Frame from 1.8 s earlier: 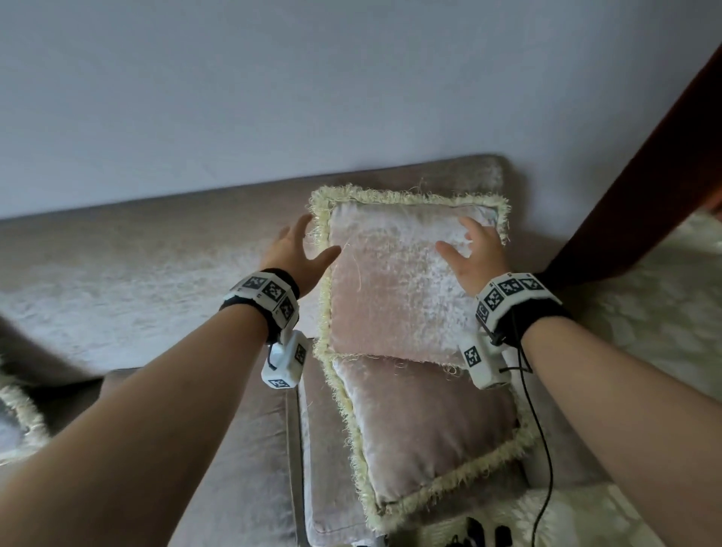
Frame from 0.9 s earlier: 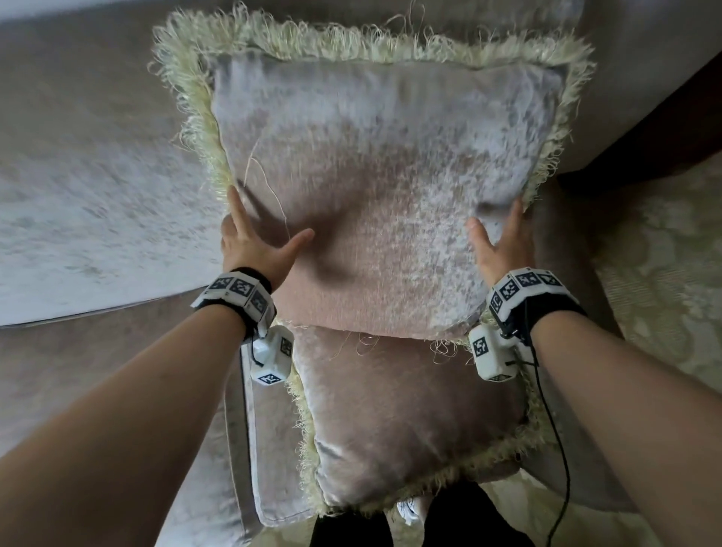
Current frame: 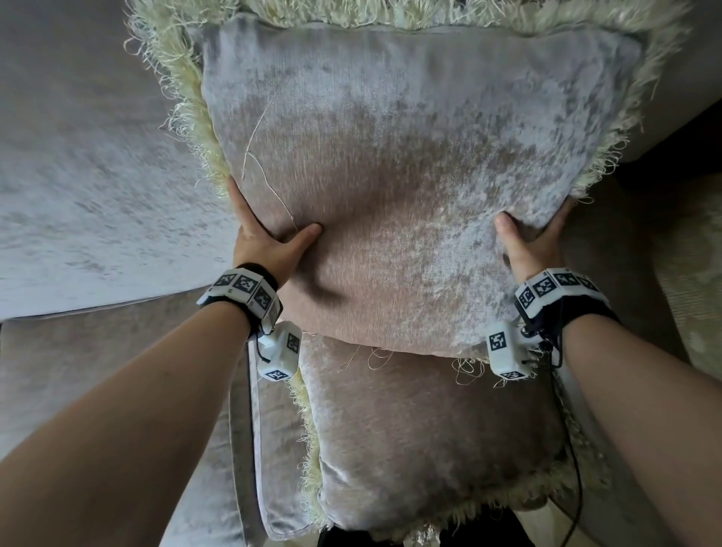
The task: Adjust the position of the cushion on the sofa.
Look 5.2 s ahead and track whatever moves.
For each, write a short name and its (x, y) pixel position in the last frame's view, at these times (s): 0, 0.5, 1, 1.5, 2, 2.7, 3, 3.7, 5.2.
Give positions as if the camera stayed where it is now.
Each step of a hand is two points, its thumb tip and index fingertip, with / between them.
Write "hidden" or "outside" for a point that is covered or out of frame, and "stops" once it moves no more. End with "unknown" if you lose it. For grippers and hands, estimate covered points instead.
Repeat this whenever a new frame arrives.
pink velvet fringed cushion: (404, 197) (408, 188) (370, 237) (147, 49) hidden hidden hidden hidden outside
left hand: (316, 222)/(224, 178) (302, 213)/(180, 160) (203, 260)/(2, 144) unknown
right hand: (500, 217)/(576, 201) (526, 207)/(638, 177) (514, 244)/(703, 128) unknown

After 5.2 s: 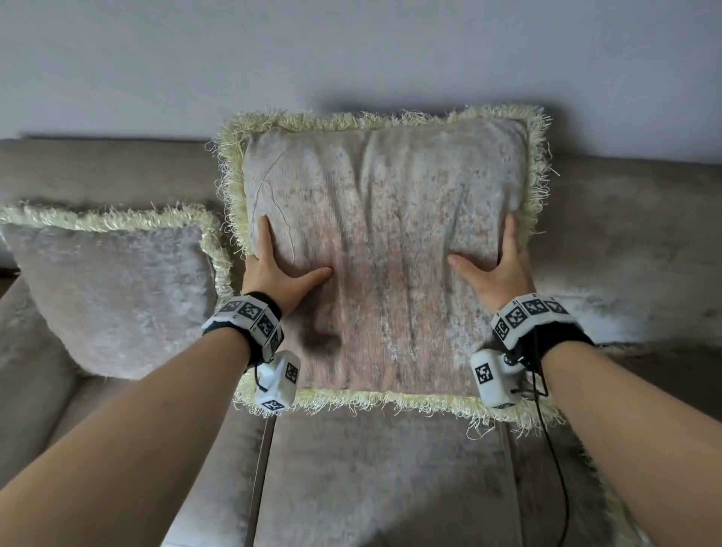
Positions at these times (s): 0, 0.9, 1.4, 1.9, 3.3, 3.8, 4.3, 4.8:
pink velvet fringed cushion: (388, 259) (389, 278) (388, 293) (387, 300) (394, 301) stops
left hand: (329, 267)/(259, 215) (342, 316)/(293, 273) (343, 336)/(296, 295) (335, 346)/(295, 306) outside outside outside/(683, 378) (673, 433)/(609, 396)
right hand: (449, 256)/(513, 216) (427, 308)/(479, 274) (425, 325)/(472, 291) (443, 326)/(482, 298) outside outside outside outside

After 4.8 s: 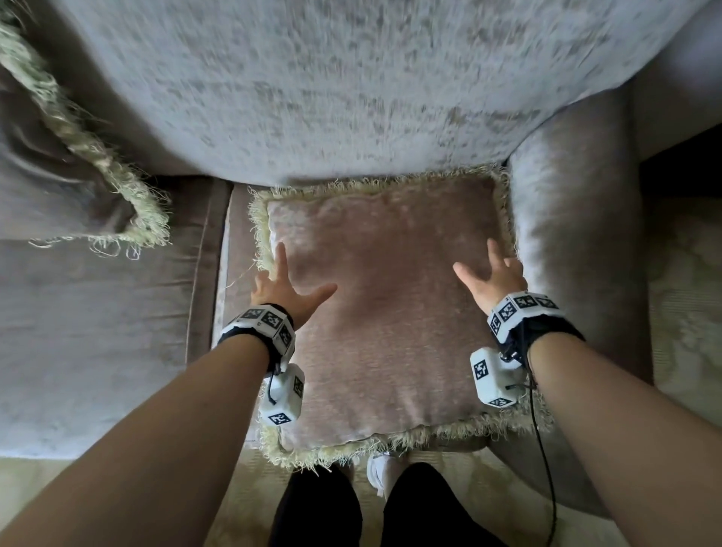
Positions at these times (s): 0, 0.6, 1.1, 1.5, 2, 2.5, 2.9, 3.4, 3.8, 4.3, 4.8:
mauve velvet fringed cushion: (389, 314) (393, 308) (391, 305) (392, 300) (399, 259) (391, 68) (366, 21) (363, 36) (365, 71) (367, 105) (366, 111)
left hand: (336, 285)/(279, 241) (344, 288)/(274, 252) (343, 289)/(272, 257) (343, 282)/(271, 254) (330, 238)/(210, 194) (279, 89)/outside (291, 89)/outside (296, 124)/(169, 10) (299, 144)/(180, 37) (305, 171)/(201, 77) (274, 167)/(158, 76)
right hand: (456, 262)/(492, 238) (460, 267)/(497, 247) (456, 265)/(500, 246) (448, 265)/(499, 237) (471, 242)/(556, 186) (483, 110)/(664, 1) (436, 99)/(572, 8) (425, 128)/(534, 55) (422, 153)/(523, 85) (423, 175)/(513, 116) (444, 172)/(542, 117)

